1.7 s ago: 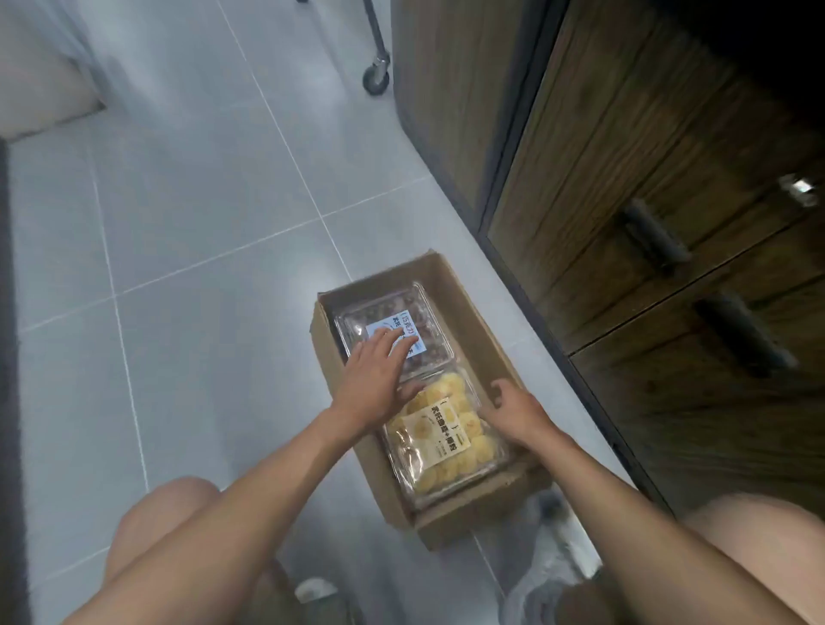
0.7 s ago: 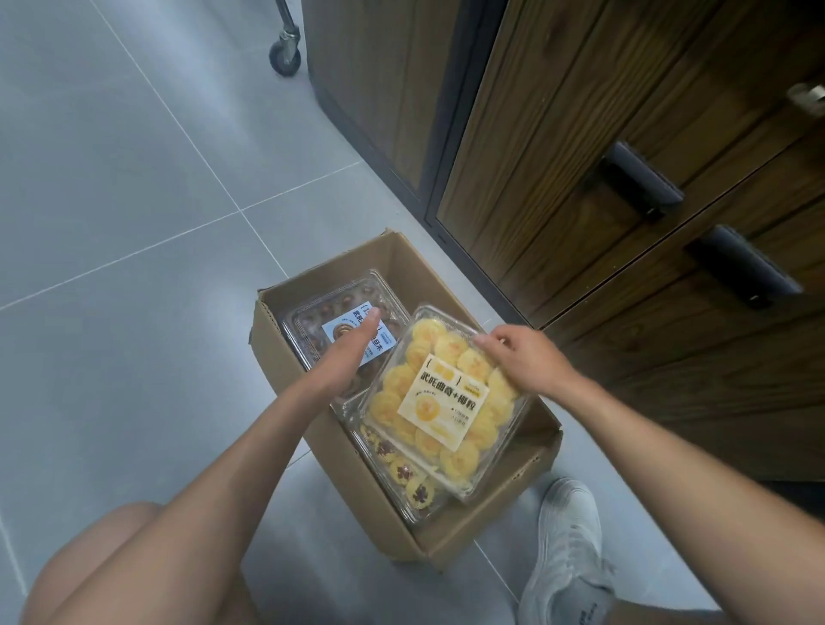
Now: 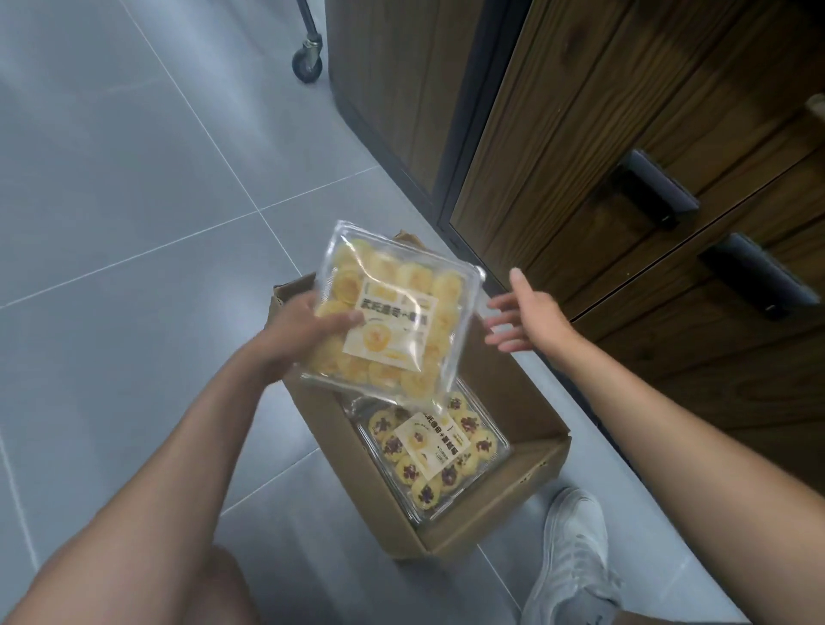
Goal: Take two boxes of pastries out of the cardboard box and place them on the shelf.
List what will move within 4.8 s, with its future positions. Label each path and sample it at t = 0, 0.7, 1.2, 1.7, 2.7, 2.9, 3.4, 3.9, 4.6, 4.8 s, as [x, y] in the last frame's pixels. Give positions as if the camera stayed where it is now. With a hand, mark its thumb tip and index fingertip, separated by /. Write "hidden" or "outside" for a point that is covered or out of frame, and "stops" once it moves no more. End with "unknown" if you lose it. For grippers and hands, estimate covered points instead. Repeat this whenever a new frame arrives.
clear box of yellow coconut cookies: [391, 317] [307, 279] [314, 271] [323, 287] hidden hidden hidden hidden hidden hidden
clear box of cranberry-topped cookies: [429, 445] [426, 436] [449, 427] [454, 421] hidden hidden hidden hidden hidden hidden
left hand: [361, 319]/[358, 312] [283, 282]/[278, 278] [290, 275]/[284, 273] [300, 293]/[290, 288] unknown
right hand: [508, 275]/[490, 310] [464, 420]/[489, 445] [476, 409]/[473, 410] [460, 435]/[479, 426] unknown

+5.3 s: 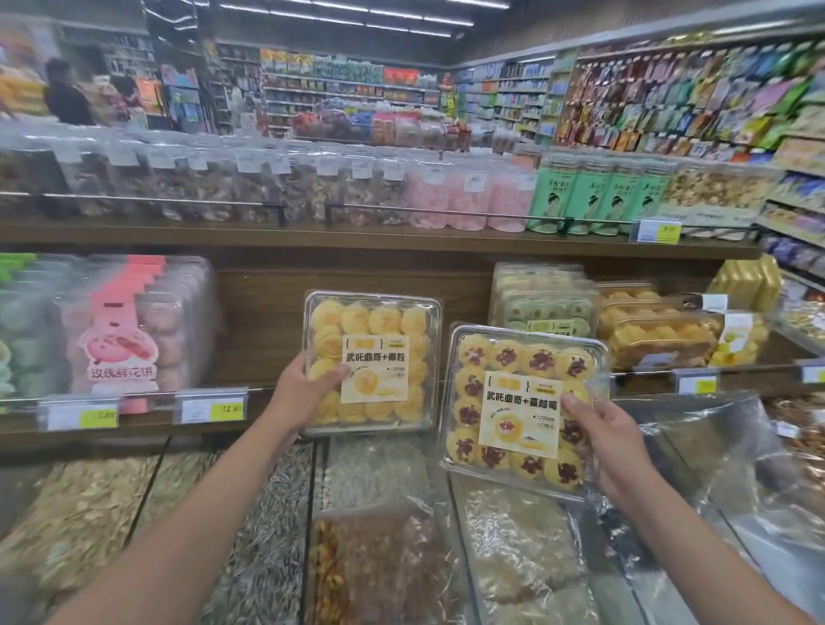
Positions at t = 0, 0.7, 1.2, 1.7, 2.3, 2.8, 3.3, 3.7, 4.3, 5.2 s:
clear box of yellow coconut cookies: [371, 363] [421, 308] [421, 307] [423, 307] hidden hidden hidden hidden [423, 260] [423, 260]
clear box of cranberry-topped cookies: [523, 411] [549, 362] [541, 365] [528, 363] [451, 333] [424, 334] [421, 339] [419, 342] [415, 323] [423, 314]
left hand: [359, 356]/[331, 341] [409, 309]/[385, 299] [408, 311]/[387, 304] [393, 314]/[367, 301] [412, 347]/[410, 335] [393, 340]/[390, 336] [391, 333]/[388, 340] [389, 338]/[386, 347] [380, 330]/[370, 314] [390, 325]/[372, 298]
right hand: [564, 394]/[561, 388] [584, 349]/[576, 351] [572, 350]/[566, 353] [557, 348]/[552, 349] [484, 314]/[479, 314] [454, 336]/[458, 328] [451, 339]/[456, 338] [450, 339]/[451, 341] [450, 328]/[461, 306] [448, 328]/[472, 306]

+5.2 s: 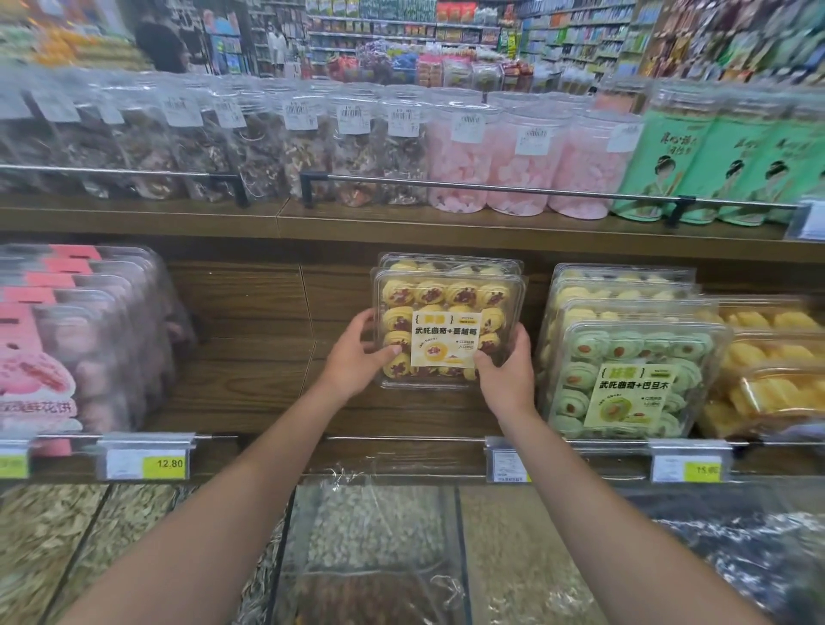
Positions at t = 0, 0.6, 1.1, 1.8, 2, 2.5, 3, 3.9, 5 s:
left hand: [397, 349]/[376, 307] [375, 396]/[341, 335] [273, 536]/[258, 441] outside unknown
right hand: [479, 354]/[516, 323] [455, 399]/[491, 366] [372, 551]/[424, 458] outside unknown

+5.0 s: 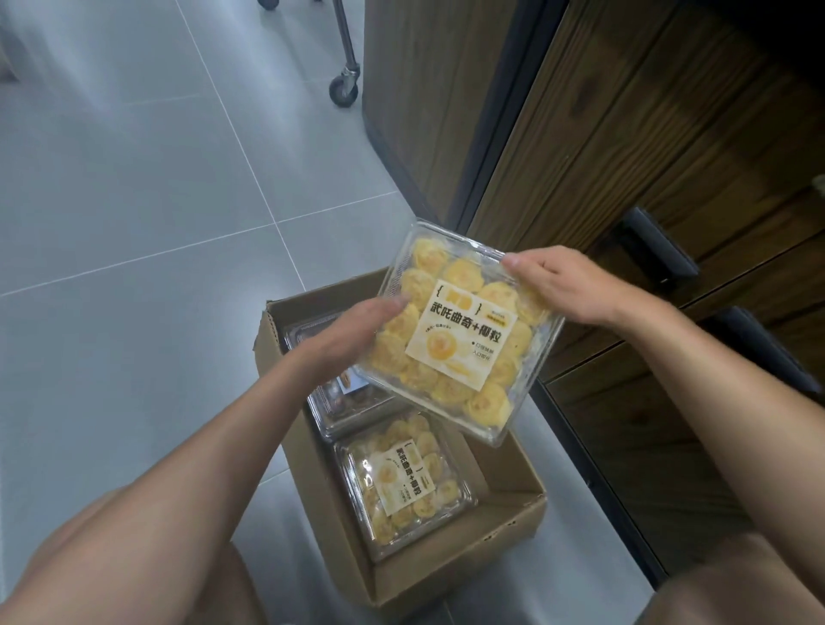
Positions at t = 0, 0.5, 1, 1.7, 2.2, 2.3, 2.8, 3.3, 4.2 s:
clear box of yellow coconut cookies: [459, 330] [387, 254] [339, 240] [348, 235] [350, 242] [348, 247] [310, 312] outside hidden
clear box of yellow coconut cookies: [404, 479] [404, 479] [401, 477] [393, 464] [399, 449] [401, 451] [461, 471] hidden hidden
left hand: [413, 292]/[423, 311] [365, 271]/[345, 263] [321, 258]/[306, 252] [330, 252]/[316, 246] [333, 257]/[318, 253] [332, 260]/[317, 254] [286, 330]/[263, 323] unknown
right hand: [503, 255]/[505, 293] [503, 352]/[491, 361] [445, 478]/[453, 477] [422, 445]/[426, 443] [390, 472]/[417, 463] [392, 476]/[417, 465] [452, 514]/[478, 489] outside/[806, 337] unknown

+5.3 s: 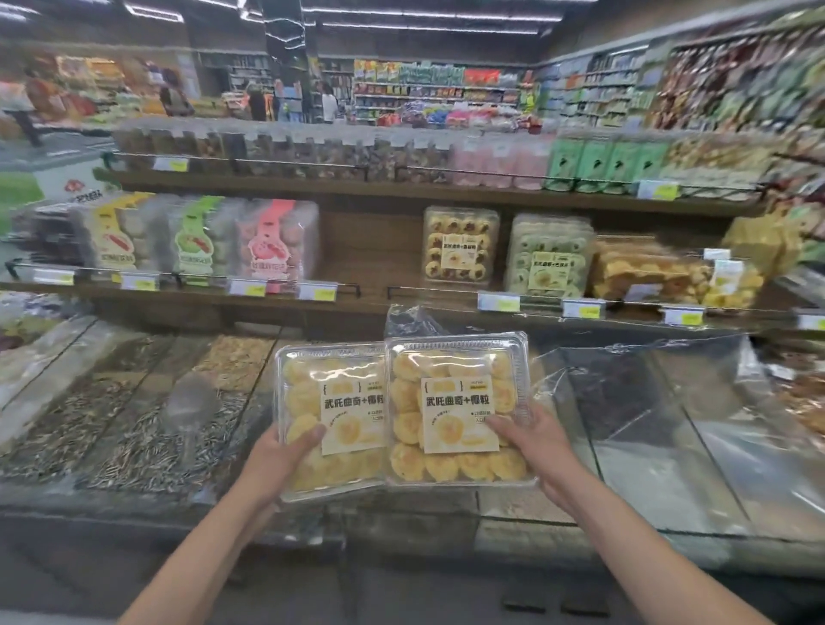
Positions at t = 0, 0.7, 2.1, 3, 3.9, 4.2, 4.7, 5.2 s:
clear box of yellow coconut cookies: [340, 417] [430, 284] [451, 256] hidden [459, 228] stops
clear box of yellow coconut cookies: [459, 410] [513, 299] [510, 278] [459, 239] [455, 260] stops
left hand: [331, 416]/[304, 401] [417, 277]/[398, 275] [438, 260]/[422, 254] [437, 246]/[426, 247] [428, 275]/[417, 258] [430, 275]/[418, 259] [423, 273]/[409, 253] [390, 305]/[380, 269]
right hand: [482, 420]/[501, 393] [534, 307]/[545, 297] [523, 278]/[540, 279] [475, 244]/[490, 240] [471, 269]/[487, 266] [471, 271]/[488, 269] [468, 276]/[497, 267] [433, 303]/[455, 275]

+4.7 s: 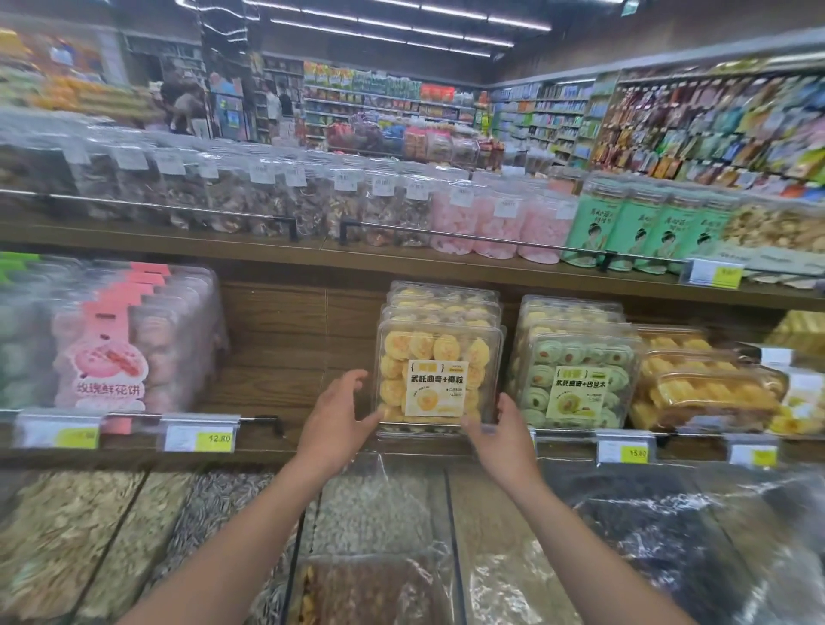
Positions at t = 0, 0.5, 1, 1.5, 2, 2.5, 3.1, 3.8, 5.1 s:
left hand: [387, 408]/[364, 368] [327, 496]/[309, 421] outside unknown
right hand: [462, 416]/[504, 391] [408, 500]/[445, 429] outside unknown

